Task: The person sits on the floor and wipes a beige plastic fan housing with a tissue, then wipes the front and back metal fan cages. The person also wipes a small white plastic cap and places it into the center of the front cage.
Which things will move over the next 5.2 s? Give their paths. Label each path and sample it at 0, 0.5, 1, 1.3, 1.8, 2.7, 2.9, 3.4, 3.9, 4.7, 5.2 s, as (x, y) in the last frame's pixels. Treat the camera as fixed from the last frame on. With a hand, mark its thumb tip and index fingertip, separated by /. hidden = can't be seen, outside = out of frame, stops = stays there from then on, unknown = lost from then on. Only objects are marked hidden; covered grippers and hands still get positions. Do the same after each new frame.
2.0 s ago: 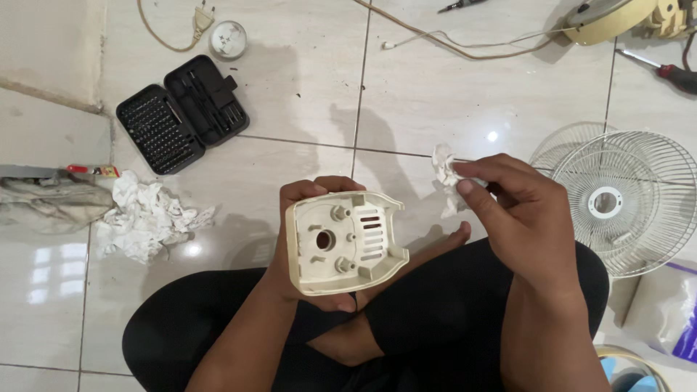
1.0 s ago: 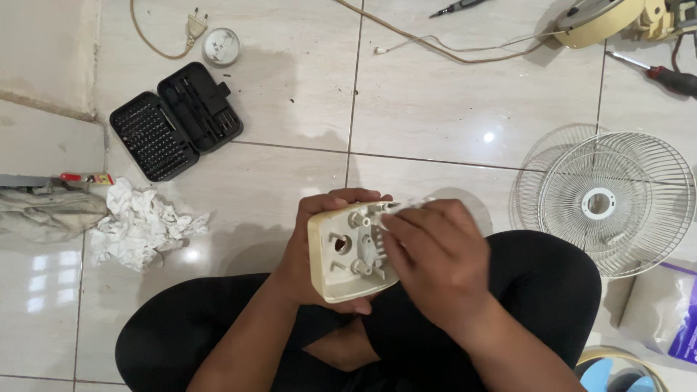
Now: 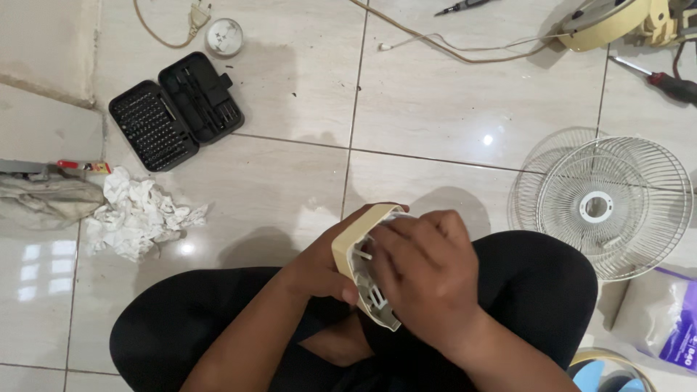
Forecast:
beige plastic fan housing with vent slots: (363, 259) (366, 257) (369, 256) (369, 254) (362, 248) (361, 243) (359, 247) (365, 240) (361, 244) (344, 261) (362, 260)
crumpled white tissue: (383, 221) (396, 218) (388, 221) (386, 221) (384, 226) (437, 215) (421, 229) (398, 228) (424, 218) (438, 216) (406, 224)
left hand: (352, 298)/(397, 211) (359, 295)/(395, 205) (357, 293)/(393, 201) (366, 298)/(394, 198) (361, 304)/(381, 192) (347, 297)/(373, 186) (338, 299)/(376, 185) (368, 278)/(377, 186) (315, 232)/(384, 198) (307, 230)/(391, 209) (303, 235)/(390, 218)
right hand: (375, 244)/(377, 229) (388, 246)/(382, 216) (393, 232)/(398, 216) (396, 233)/(393, 216) (375, 260)/(377, 235) (446, 223)/(454, 222) (430, 221)/(437, 217) (397, 225)/(396, 215) (421, 200)/(424, 193) (450, 192)/(452, 182) (419, 224)/(413, 208)

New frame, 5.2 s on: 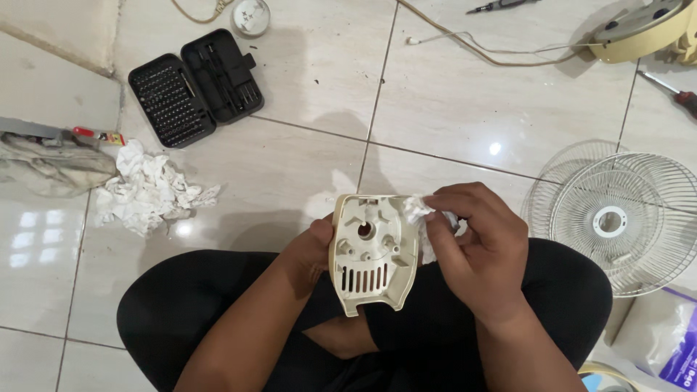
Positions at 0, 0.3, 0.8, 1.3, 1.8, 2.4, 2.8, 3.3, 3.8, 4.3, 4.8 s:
beige plastic fan housing with vent slots: (372, 250) (366, 249) (366, 227) (364, 229) (359, 228) (390, 196) (401, 194) (391, 183) (401, 176) (392, 171) (354, 165)
crumpled white tissue: (423, 218) (418, 227) (363, 230) (406, 223) hidden hidden hidden (405, 184) (409, 204) (416, 203) (386, 215)
left hand: (317, 221)/(401, 211) (304, 222)/(410, 207) (382, 225)/(404, 202) (321, 266)/(394, 162) (319, 279)/(389, 170) (348, 191)/(363, 152) (350, 186)/(371, 171) (366, 195)/(383, 182) (386, 219)/(393, 211) (393, 228)/(394, 218) (330, 174)/(336, 175)
right hand: (435, 218)/(431, 201) (432, 226)/(426, 208) (359, 279)/(355, 254) (422, 240)/(418, 220) (373, 263)/(367, 245) (415, 214)/(409, 206) (452, 184)/(429, 178) (421, 210)/(420, 194) (419, 233)/(405, 215) (420, 215)/(410, 192) (377, 235)/(375, 230)

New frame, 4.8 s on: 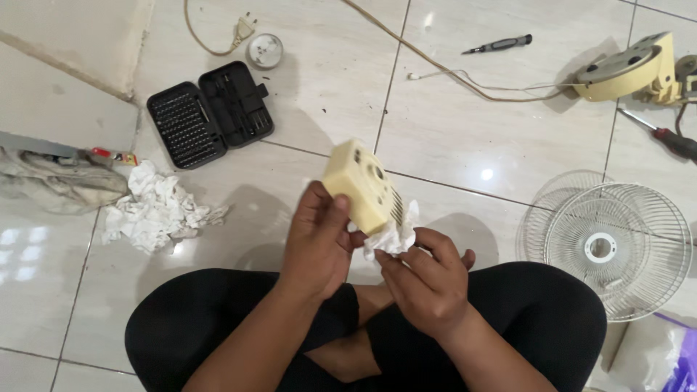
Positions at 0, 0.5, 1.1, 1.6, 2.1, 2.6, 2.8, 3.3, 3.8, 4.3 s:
beige plastic fan housing with vent slots: (363, 187) (373, 182) (395, 196) (380, 200) (380, 205) (399, 212) (395, 207) (400, 219) (413, 224) (398, 220)
crumpled white tissue: (392, 236) (414, 219) (430, 226) (430, 217) (426, 223) (448, 225) (428, 235) (431, 210) (441, 223) (421, 221)
left hand: (340, 195)/(345, 197) (337, 197)/(348, 184) (368, 226)/(372, 217) (338, 212)/(350, 198) (339, 210)/(355, 200) (362, 223)/(372, 218) (358, 226)/(368, 216) (369, 222)/(381, 216) (394, 243)/(401, 237) (372, 218)/(383, 213)
right hand: (382, 255)/(382, 249) (423, 251)/(422, 238) (441, 231)/(452, 230) (423, 236)/(421, 241) (413, 239)/(415, 221) (440, 230)/(462, 223) (420, 247)/(439, 240) (443, 238)/(439, 229) (436, 232)/(442, 220) (430, 244)/(431, 237)

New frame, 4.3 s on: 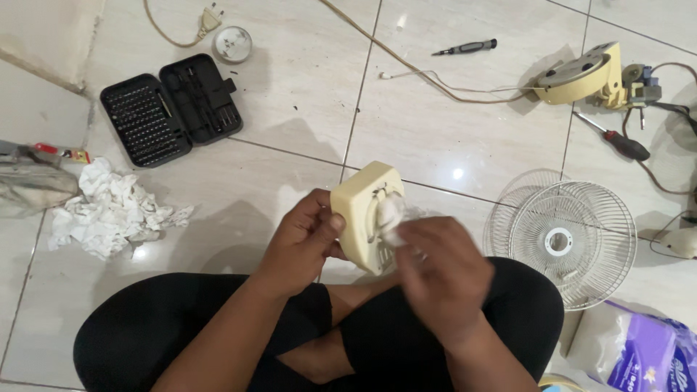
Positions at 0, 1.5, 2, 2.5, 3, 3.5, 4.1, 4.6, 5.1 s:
beige plastic fan housing with vent slots: (367, 216) (368, 215) (372, 211) (379, 226) (367, 232) (360, 230) (342, 208) (359, 219) (369, 197)
crumpled white tissue: (391, 216) (408, 211) (402, 241) (438, 206) (420, 240) (411, 220) (353, 256) (378, 250) (387, 226)
left hand: (341, 215)/(351, 208) (349, 240)/(354, 229) (353, 242)/(361, 231) (340, 221)/(355, 209) (323, 211)/(341, 198) (318, 210)/(335, 199) (293, 193)/(310, 180) (325, 208)/(337, 199) (357, 232)/(361, 219)
right hand: (399, 239)/(400, 232) (403, 220)/(408, 213) (415, 226)/(412, 227) (447, 219)/(453, 207) (420, 236)/(419, 226) (417, 225)/(420, 212) (354, 276)/(359, 271) (381, 265)/(382, 251) (386, 237)/(386, 226)

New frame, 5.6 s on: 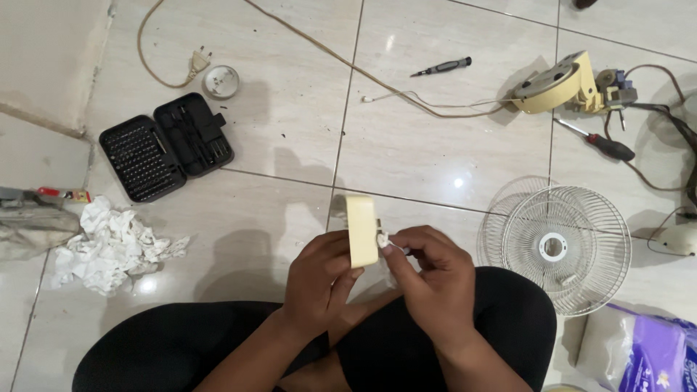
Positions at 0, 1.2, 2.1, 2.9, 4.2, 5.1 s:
beige plastic fan housing with vent slots: (362, 231) (353, 249) (345, 257) (319, 256) (364, 235) (354, 251)
crumpled white tissue: (386, 241) (394, 243) (389, 238) hidden (352, 250) (382, 228)
left hand: (361, 266)/(362, 254) (344, 272)/(352, 260) (347, 275)/(354, 260) (341, 272)/(349, 256) (344, 278)/(348, 266) (312, 242)/(325, 229)
right hand: (386, 249)/(387, 244) (399, 250)/(401, 241) (397, 281)/(378, 258) (386, 283)/(369, 260) (376, 247)/(366, 239) (388, 235)/(386, 224)

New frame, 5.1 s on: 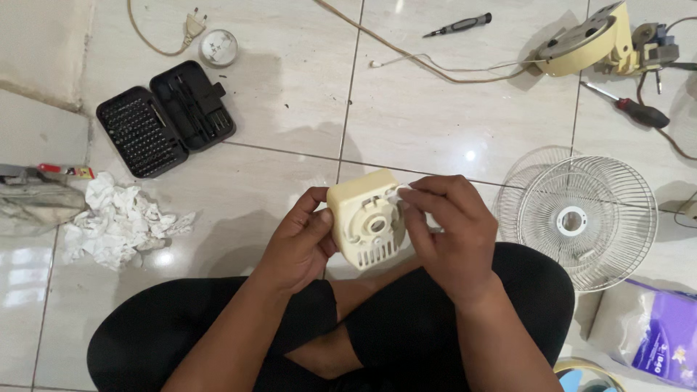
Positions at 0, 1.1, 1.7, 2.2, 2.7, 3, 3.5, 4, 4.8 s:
beige plastic fan housing with vent slots: (367, 219) (602, 246) outside outside stops
crumpled white tissue: (400, 195) (538, 297) hidden hidden (575, 308) (374, 240) (107, 228) hidden hidden
left hand: (327, 210)/(341, 196) (414, 220)/(426, 199) (555, 314)/(548, 307) (566, 332)/(567, 318) (495, 310)/(493, 255) (387, 248)/(379, 219) (124, 219)/(107, 212) (223, 190)/(209, 160) (433, 275)/(437, 252)
right hand: (406, 203)/(404, 191) (479, 310)/(561, 225) outside outside (602, 309)/(600, 291) (394, 228)/(387, 215) (336, 247)/(335, 233) (443, 252)/(439, 223) outside

